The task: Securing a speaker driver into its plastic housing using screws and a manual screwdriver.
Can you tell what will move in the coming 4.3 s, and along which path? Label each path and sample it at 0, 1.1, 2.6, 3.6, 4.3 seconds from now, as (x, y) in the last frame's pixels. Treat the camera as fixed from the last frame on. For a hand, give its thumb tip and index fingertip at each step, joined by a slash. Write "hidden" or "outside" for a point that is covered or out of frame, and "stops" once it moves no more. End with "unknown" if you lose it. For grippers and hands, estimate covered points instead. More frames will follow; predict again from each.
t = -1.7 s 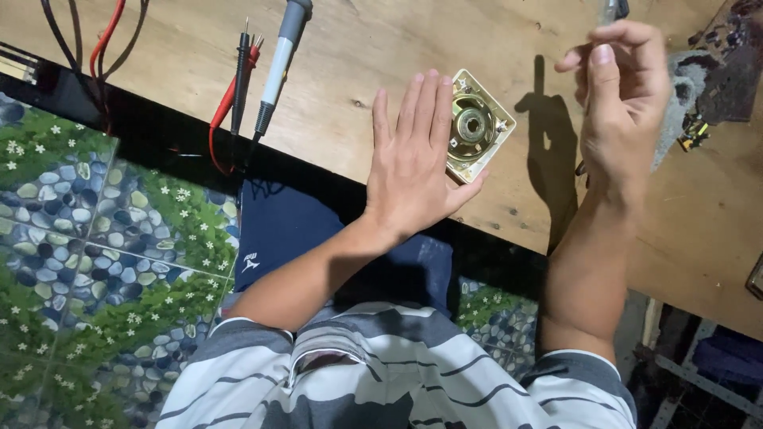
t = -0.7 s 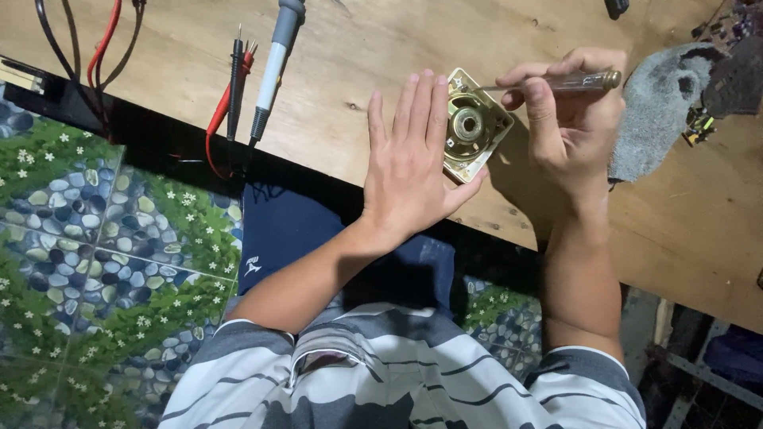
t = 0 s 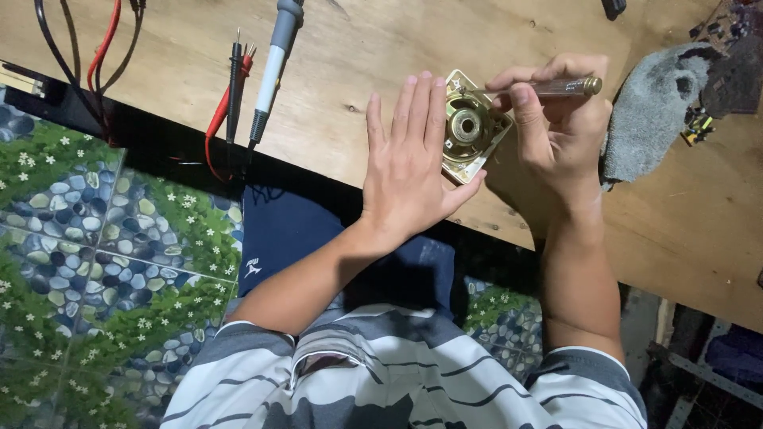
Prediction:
clear-handled screwdriver: (542, 89) (541, 88) (529, 87) (505, 90) (517, 90)
right hand: (512, 88)/(544, 78) (511, 85)/(541, 65) (508, 75)/(548, 58) (504, 75)/(545, 80) (521, 76)/(550, 77)

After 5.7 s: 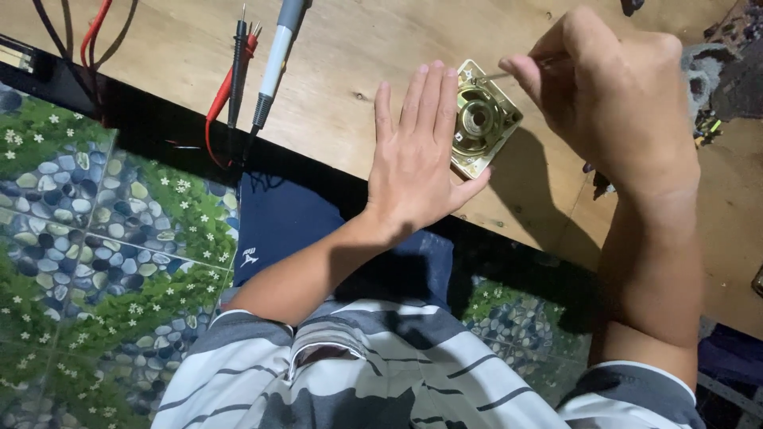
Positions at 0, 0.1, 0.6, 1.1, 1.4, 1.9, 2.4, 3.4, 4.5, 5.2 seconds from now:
clear-handled screwdriver: (536, 64) (539, 69) (537, 64) (540, 68) (540, 75) (540, 69) (540, 72) (536, 62) (545, 50) (541, 105)
right hand: (512, 48)/(558, 62) (513, 68)/(542, 40) (510, 53)/(548, 51) (533, 75)/(552, 54) (513, 70)/(558, 65) (515, 65)/(551, 64) (524, 70)/(538, 60) (546, 36)/(554, 4) (545, 22)/(547, 18) (468, 134)/(514, 91)

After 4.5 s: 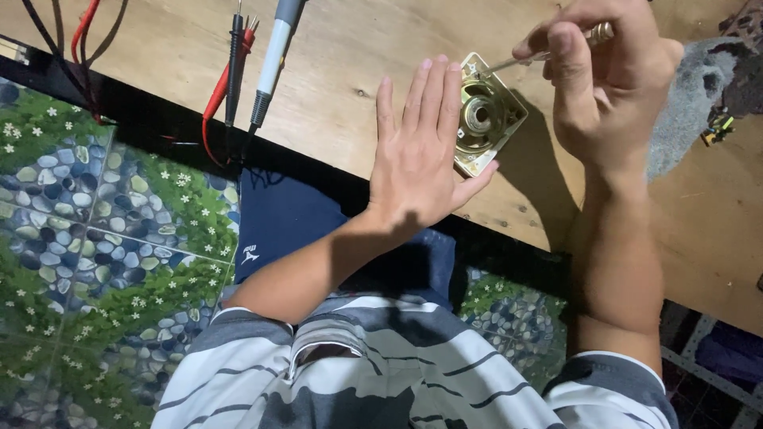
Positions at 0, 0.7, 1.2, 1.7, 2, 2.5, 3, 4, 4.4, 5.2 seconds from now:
speaker driver in cream plastic housing: (479, 114) (481, 112) (479, 120) (477, 123) (484, 119) (471, 125) (472, 118) (474, 120) (473, 121) (501, 70)
clear-handled screwdriver: (553, 49) (549, 118) (547, 147) (508, 95) (543, 119) (538, 56) (536, 47) (533, 27) stops
small metal screw: hidden hidden hidden hidden hidden hidden hidden (489, 77) (484, 75) (482, 97)
left hand: (494, 158)/(447, 67) (502, 166)/(445, 67) (486, 180)/(459, 71) (470, 175)/(467, 92) (470, 185)/(442, 53) (484, 188)/(452, 64) (488, 156)/(441, 71) (488, 163)/(446, 71) (489, 163)/(445, 71) outside/(445, 47)
right hand: (554, 20)/(555, 17) (472, 133)/(520, 90) (509, 120)/(528, 112) (492, 98)/(464, 58) (493, 128)/(531, 81) (524, 66)/(515, 27) outside (494, 85)/(497, 74) (495, 82)/(498, 69) (553, 24)/(502, 35)

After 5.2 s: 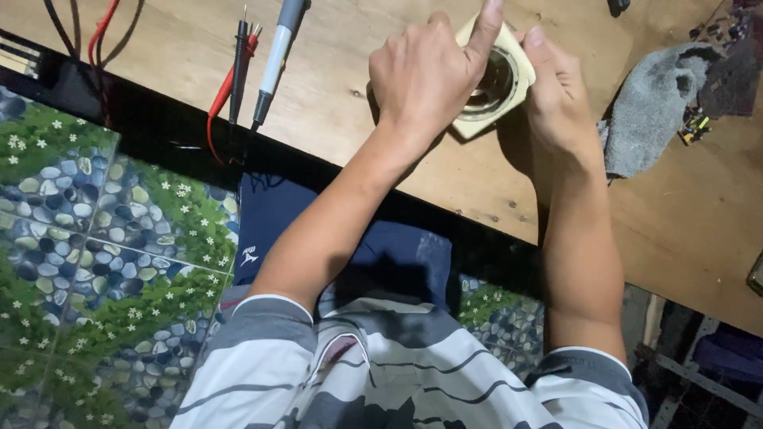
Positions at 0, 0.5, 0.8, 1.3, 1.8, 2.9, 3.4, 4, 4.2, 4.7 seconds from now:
speaker driver in cream plastic housing: (489, 81) (488, 59) (398, 70) (405, 78) (437, 114) stops
small metal screw: (471, 106) (470, 119) (470, 116) (469, 111) (475, 79) (482, 72) (478, 74) (454, 87) stops
left hand: (495, 10)/(436, 60) (458, 28)/(439, 47) (432, 68)/(372, 16) (441, 122)/(384, 31) (445, 168)/(421, 45) (450, 172)/(428, 48) stops
right hand: (536, 38)/(489, 49) (508, 83)/(530, 47) (434, 114)/(439, 92) (477, 118)/(480, 104) (479, 81)/(484, 69) (484, 83)/(491, 71) (483, 84)/(483, 68) (459, 94)/(459, 85) stops

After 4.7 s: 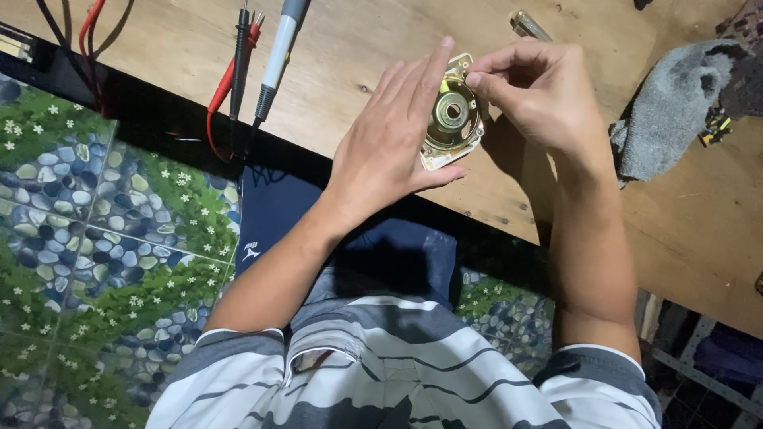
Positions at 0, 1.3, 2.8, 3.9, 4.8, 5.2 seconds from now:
speaker driver in cream plastic housing: (451, 111) (451, 113) (498, 64) (435, 115) stops
small metal screw: (467, 74) (468, 69) hidden (463, 40) (456, 87) (455, 88)
left hand: (456, 171)/(443, 41) (461, 170)/(442, 44) (471, 35)/outside (458, 177)/(417, 52) (460, 155)/(419, 60) (460, 158)/(418, 61)
right hand: (472, 83)/(472, 73) (477, 72)/(479, 68) (548, 37)/(496, 61) (469, 44)/(471, 30) (463, 97)/(462, 84) (459, 94)/(459, 85)

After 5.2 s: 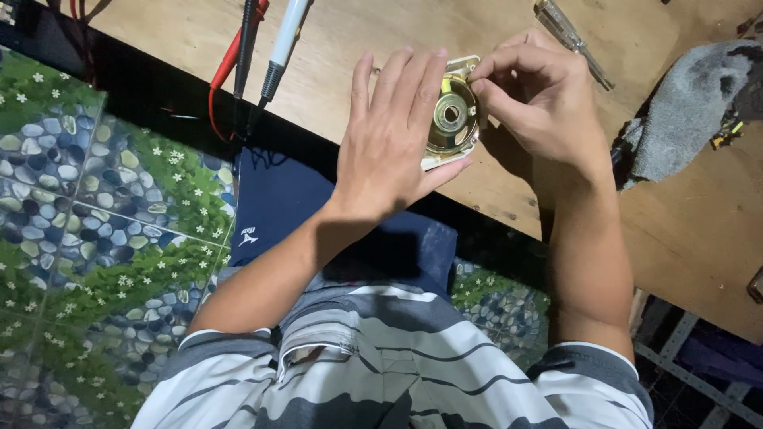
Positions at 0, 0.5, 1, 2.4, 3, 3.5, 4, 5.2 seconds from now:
speaker driver in cream plastic housing: (447, 113) (448, 113) (449, 114) (449, 116) (450, 117) (450, 117) (447, 114) (465, 90)
clear-handled screwdriver: (572, 42) (572, 42) (572, 42) (572, 42) (572, 42) (572, 42) (572, 42) (590, 42)
left hand: (470, 154)/(436, 50) (470, 155)/(435, 51) (471, 155)/(436, 55) (469, 158)/(439, 65) (473, 155)/(439, 61) (471, 155)/(437, 62) (470, 154)/(437, 58) (486, 134)/(457, 34)
right hand: (475, 87)/(476, 78) (480, 86)/(478, 78) (481, 85)/(482, 79) (481, 86)/(482, 75) (490, 86)/(492, 79) (487, 82)/(500, 79) (565, 41)/outside (592, 27)/outside

